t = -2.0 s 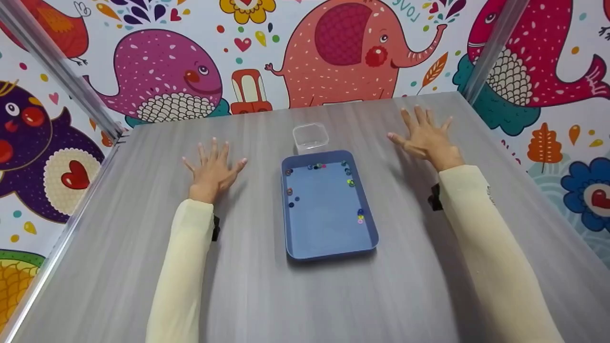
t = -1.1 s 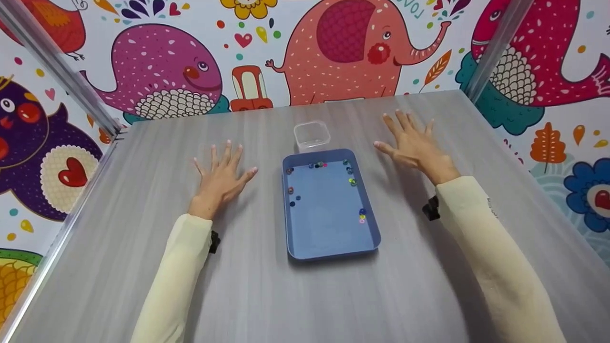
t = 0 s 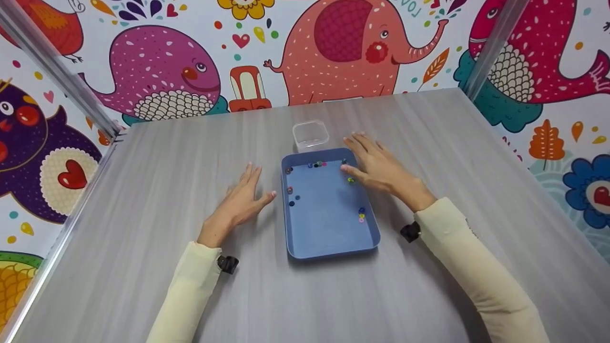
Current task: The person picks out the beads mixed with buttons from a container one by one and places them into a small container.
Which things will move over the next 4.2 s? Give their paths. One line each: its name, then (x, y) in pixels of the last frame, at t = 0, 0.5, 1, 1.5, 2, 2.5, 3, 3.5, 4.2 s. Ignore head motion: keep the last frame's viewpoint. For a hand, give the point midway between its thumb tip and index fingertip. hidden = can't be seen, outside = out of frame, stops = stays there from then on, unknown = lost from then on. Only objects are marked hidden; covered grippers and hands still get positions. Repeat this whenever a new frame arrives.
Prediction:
left hand: (266, 183) (273, 193) (283, 200) (286, 205) stops
right hand: (343, 159) (328, 170) (318, 178) (313, 177) (306, 177) (299, 179) (296, 183) (294, 186) (290, 191)

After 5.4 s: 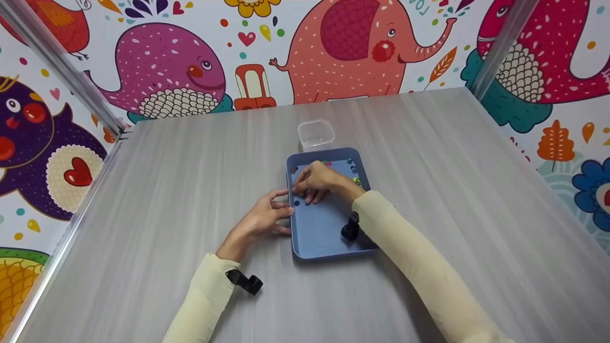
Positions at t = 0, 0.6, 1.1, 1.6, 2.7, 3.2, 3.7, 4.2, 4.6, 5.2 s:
small brownish bead: (294, 189) (294, 188) (296, 181) (304, 166) (321, 141) stops
right hand: (294, 195) (294, 192) (296, 186) (305, 170) (321, 146) (324, 141) (326, 140) (325, 140) (325, 140) (320, 146)

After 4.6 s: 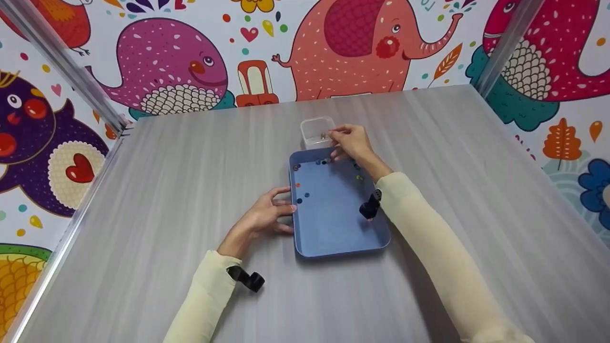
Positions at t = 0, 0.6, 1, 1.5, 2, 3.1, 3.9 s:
right hand: (328, 138) (323, 143) (319, 150) (312, 157) (306, 163) (297, 169) (295, 171)

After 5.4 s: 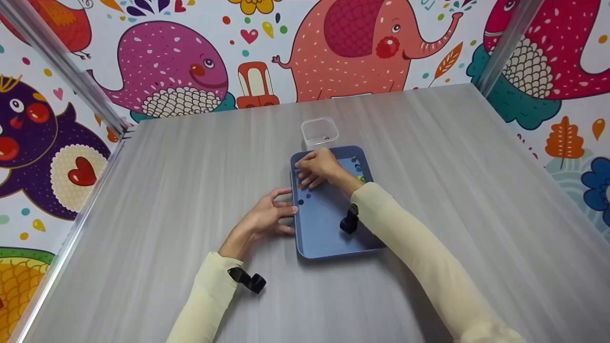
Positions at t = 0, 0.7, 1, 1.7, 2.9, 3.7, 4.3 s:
small reddish-brown bead: (296, 166) (303, 157) (307, 153) (318, 143) (327, 137) stops
right hand: (296, 172) (302, 162) (307, 159) (320, 147) (329, 139) stops

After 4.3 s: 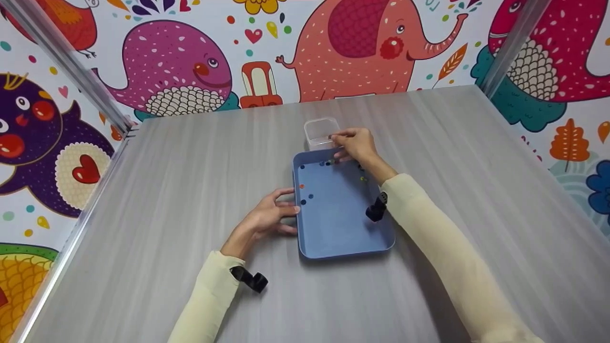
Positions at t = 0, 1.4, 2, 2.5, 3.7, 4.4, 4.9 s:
right hand: (332, 141) (332, 150) (324, 160) (324, 163) (323, 167) stops

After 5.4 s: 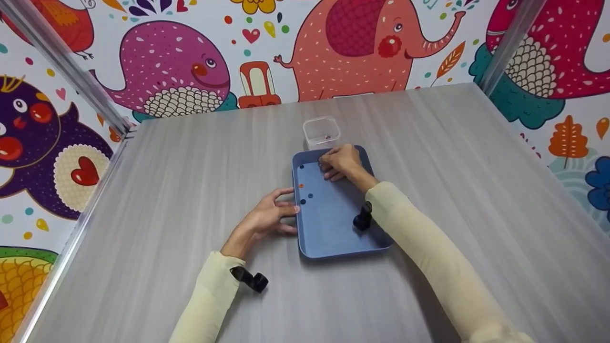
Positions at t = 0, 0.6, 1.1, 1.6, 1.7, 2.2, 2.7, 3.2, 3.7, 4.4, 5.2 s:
small dark gray bead: (321, 160) (321, 157) (322, 152) (323, 140) (324, 139) (327, 132) (328, 133) stops
right hand: (322, 166) (322, 163) (323, 157) (325, 145) (325, 143) (328, 137) (328, 135) (329, 138) (330, 138) (344, 142) (365, 164)

